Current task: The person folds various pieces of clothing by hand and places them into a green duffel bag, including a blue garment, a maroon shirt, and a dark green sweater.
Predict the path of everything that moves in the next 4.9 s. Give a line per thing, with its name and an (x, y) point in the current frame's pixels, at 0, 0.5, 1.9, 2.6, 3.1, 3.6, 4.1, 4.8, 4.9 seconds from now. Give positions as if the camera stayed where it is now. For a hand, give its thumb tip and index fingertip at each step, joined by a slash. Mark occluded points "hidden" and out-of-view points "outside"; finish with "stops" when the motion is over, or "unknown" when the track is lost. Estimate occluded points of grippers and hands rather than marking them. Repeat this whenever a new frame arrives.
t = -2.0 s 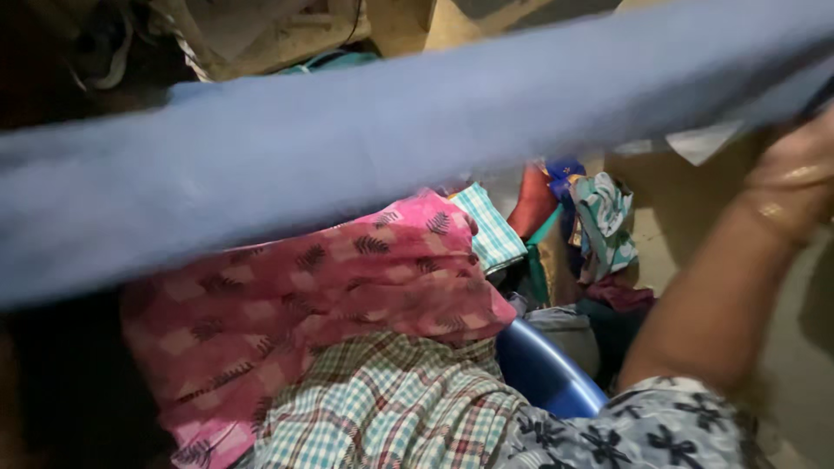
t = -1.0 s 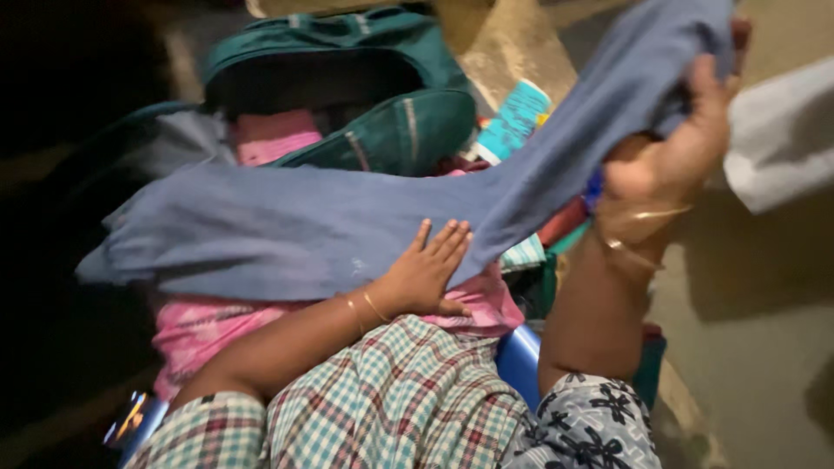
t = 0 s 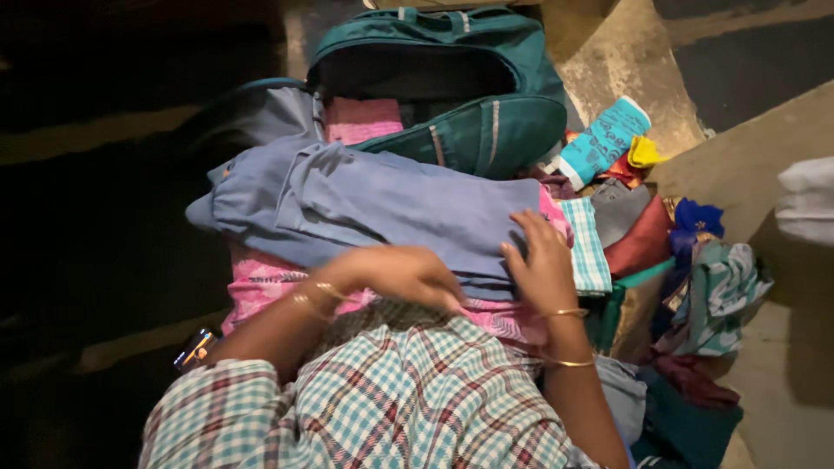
left hand: (447, 302)/(456, 295) (334, 179)/(322, 172) (349, 171)/(327, 125) (332, 153)/(318, 117) (376, 198)/(377, 149) (338, 167)/(341, 164) (352, 162)/(347, 142) (350, 130)/(356, 127) (347, 128)/(353, 126)
right hand: (502, 247)/(512, 215) (452, 255)/(450, 231) stops

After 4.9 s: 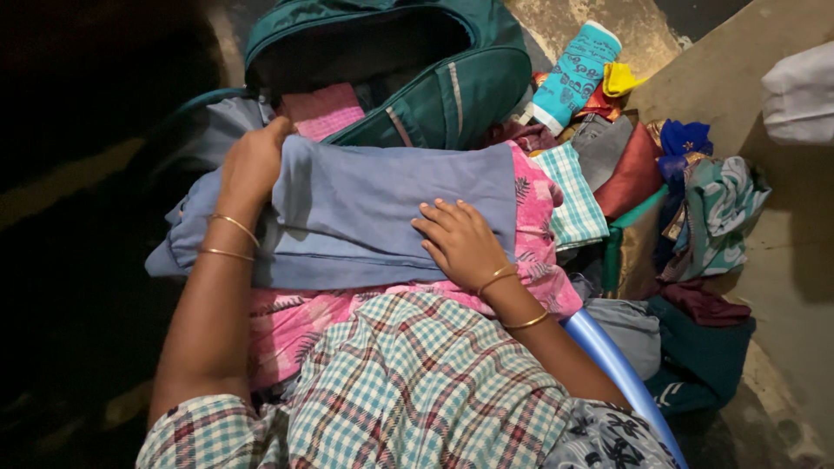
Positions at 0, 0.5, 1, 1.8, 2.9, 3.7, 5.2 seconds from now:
blue-grey trousers: (345, 215) (347, 217) (339, 220) (352, 210) (250, 215) (460, 17) (369, 26)
green duffel bag: (384, 76) (384, 76) (384, 76) (384, 76) (384, 76) (327, 77) (347, 73)
left hand: (285, 136)/(291, 132) (212, 118)/(204, 107) (275, 186)/(258, 184) (397, 291)/(353, 208) (301, 291)/(287, 268) (359, 203)/(327, 164) (380, 174)/(382, 174)
right hand: (424, 245)/(416, 222) (426, 246)/(420, 224) (443, 239)/(438, 217) (495, 209)/(484, 196) (341, 209)/(322, 208) (473, 50)/(479, 30) (398, 35)/(373, 33)

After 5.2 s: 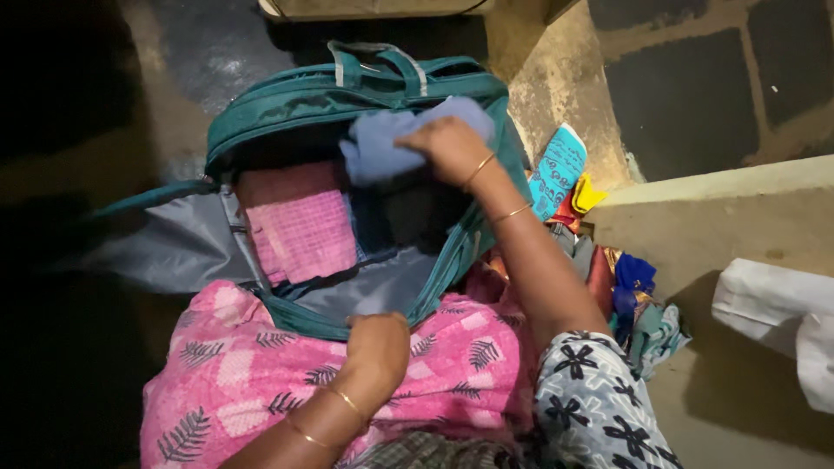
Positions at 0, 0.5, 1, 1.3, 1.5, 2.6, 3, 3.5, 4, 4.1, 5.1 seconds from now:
blue-grey trousers: (397, 141) (406, 210) (427, 221) (427, 221) (427, 221) hidden hidden hidden hidden hidden hidden
maroon shirt: (634, 423) (634, 423) (634, 423) (634, 423) (634, 423) (634, 423) (634, 423) (634, 423) (638, 430) (643, 428) (506, 376)
green duffel bag: (365, 195) (355, 197) (355, 190) (350, 171) (344, 168) (359, 126) stops
left hand: (393, 334)/(391, 328) (389, 340)/(389, 340) (409, 328)/(399, 313) (420, 329)/(409, 279) (420, 328)/(411, 275) (541, 420)/(569, 379) (593, 443)/(629, 409) (586, 442)/(603, 408) (586, 442)/(598, 416) (589, 443)/(598, 416) (439, 317)/(455, 294)
right hand: (428, 156)/(400, 147) (424, 215)/(425, 212) (386, 195)/(376, 173) (420, 287)/(408, 247) (478, 343)/(478, 303) (514, 323)/(528, 298) (592, 343)/(608, 341) (633, 460)/outside (617, 405)/(635, 420) (627, 403)/(633, 413) outside

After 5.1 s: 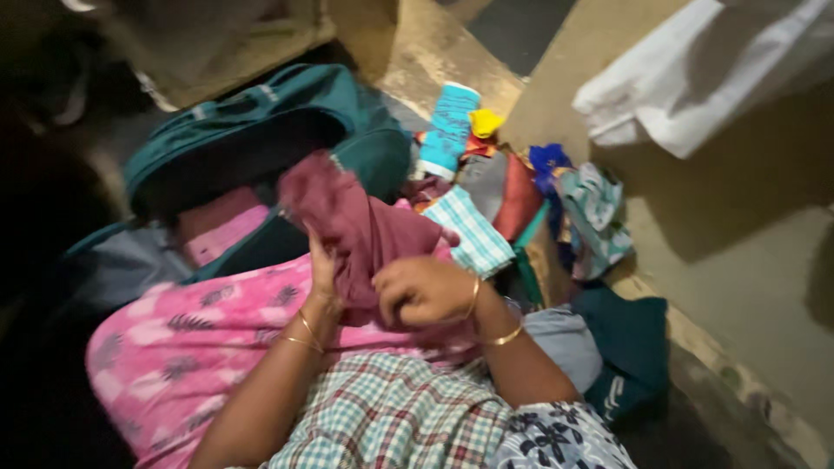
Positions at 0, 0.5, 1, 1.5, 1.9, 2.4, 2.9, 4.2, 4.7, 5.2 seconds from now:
maroon shirt: (362, 234) (328, 246) (314, 245) (313, 272) (307, 276) (302, 281) (296, 296) (344, 277) (359, 268) (365, 267)
left hand: (320, 230)/(342, 218) (345, 279)/(349, 256) (345, 300)/(336, 300) (268, 285)/(302, 258) (149, 315)/(186, 263) (124, 323)/(148, 277) (109, 362)/(133, 316) (252, 325)/(241, 301) (292, 313)/(290, 291) (280, 298)/(313, 295)
right hand: (406, 316)/(399, 316) (356, 302)/(358, 250) (359, 295)/(363, 263) (370, 303)/(347, 286) (450, 226)/(435, 216) (451, 234)/(454, 207) (471, 235)/(493, 202) (381, 249)/(409, 200) (317, 340)/(317, 268) (309, 343)/(297, 302)

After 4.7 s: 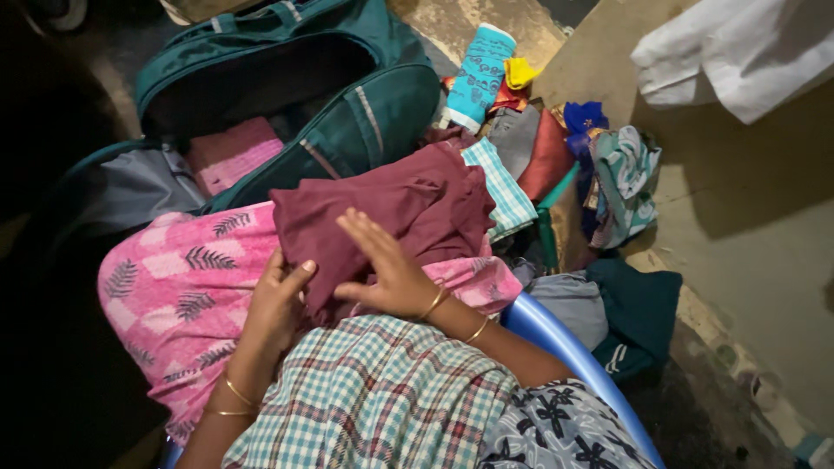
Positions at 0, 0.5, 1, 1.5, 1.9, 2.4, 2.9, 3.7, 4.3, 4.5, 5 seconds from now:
maroon shirt: (384, 221) (390, 221) (364, 234) (399, 204) (421, 209) (420, 201) (423, 209) (454, 212) (425, 122) (332, 87) (303, 133)
green duffel bag: (280, 107) (280, 107) (280, 107) (280, 107) (280, 107) (280, 107) (280, 107) (280, 107) (258, 121) (248, 123) (261, 127)
left hand: (311, 262)/(308, 239) (299, 246)/(333, 245) (258, 284)/(233, 230) (350, 209)/(312, 154) (366, 227)/(338, 187) (373, 232)/(369, 233) (390, 213)/(377, 192) (410, 314)/(444, 271) (324, 214)/(311, 174) (321, 238)/(325, 183) (314, 228)/(318, 167)
right hand: (340, 291)/(343, 217) (332, 294)/(321, 251) (334, 321)/(297, 298) (461, 199)/(427, 185) (478, 219)/(503, 189) (411, 262)/(405, 233) (429, 296)/(425, 295) (474, 218)/(471, 206) (434, 94)/(436, 77) (324, 67)/(321, 55) (300, 114)/(302, 105)

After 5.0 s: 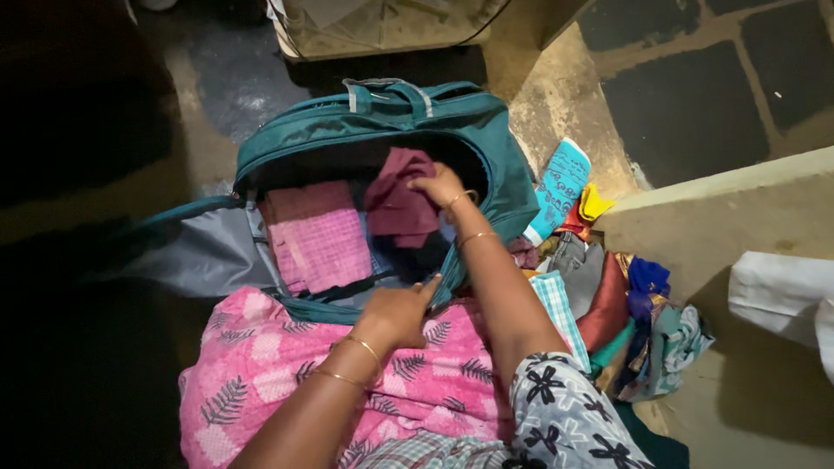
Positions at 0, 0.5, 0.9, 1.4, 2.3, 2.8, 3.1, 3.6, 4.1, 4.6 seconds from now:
maroon shirt: (401, 198) (432, 208) stops
mauve garment with white stripes: (521, 251) (521, 251) (521, 251) (521, 251) (514, 258) (517, 256) (519, 248) (622, 200) (696, 260) (430, 250)
green duffel bag: (380, 202) (377, 199) (383, 193) (369, 176) (368, 187) stops
left hand: (419, 343)/(436, 274) (420, 336)/(436, 269) (428, 316)/(424, 273) (425, 306)/(423, 255) (442, 284)/(439, 232) (443, 279)/(441, 230) (443, 281)/(439, 231) (449, 267)/(429, 211) (444, 299)/(460, 265) (378, 228)/(401, 218)
right hand: (410, 185)/(412, 173) (401, 227)/(405, 184) (417, 258)/(415, 204) (442, 294)/(461, 245) (516, 272)/(526, 257) (486, 274)/(489, 268) (526, 248)/(524, 246) (642, 276)/(642, 238) (716, 336)/(720, 297) (497, 233)/(493, 207)

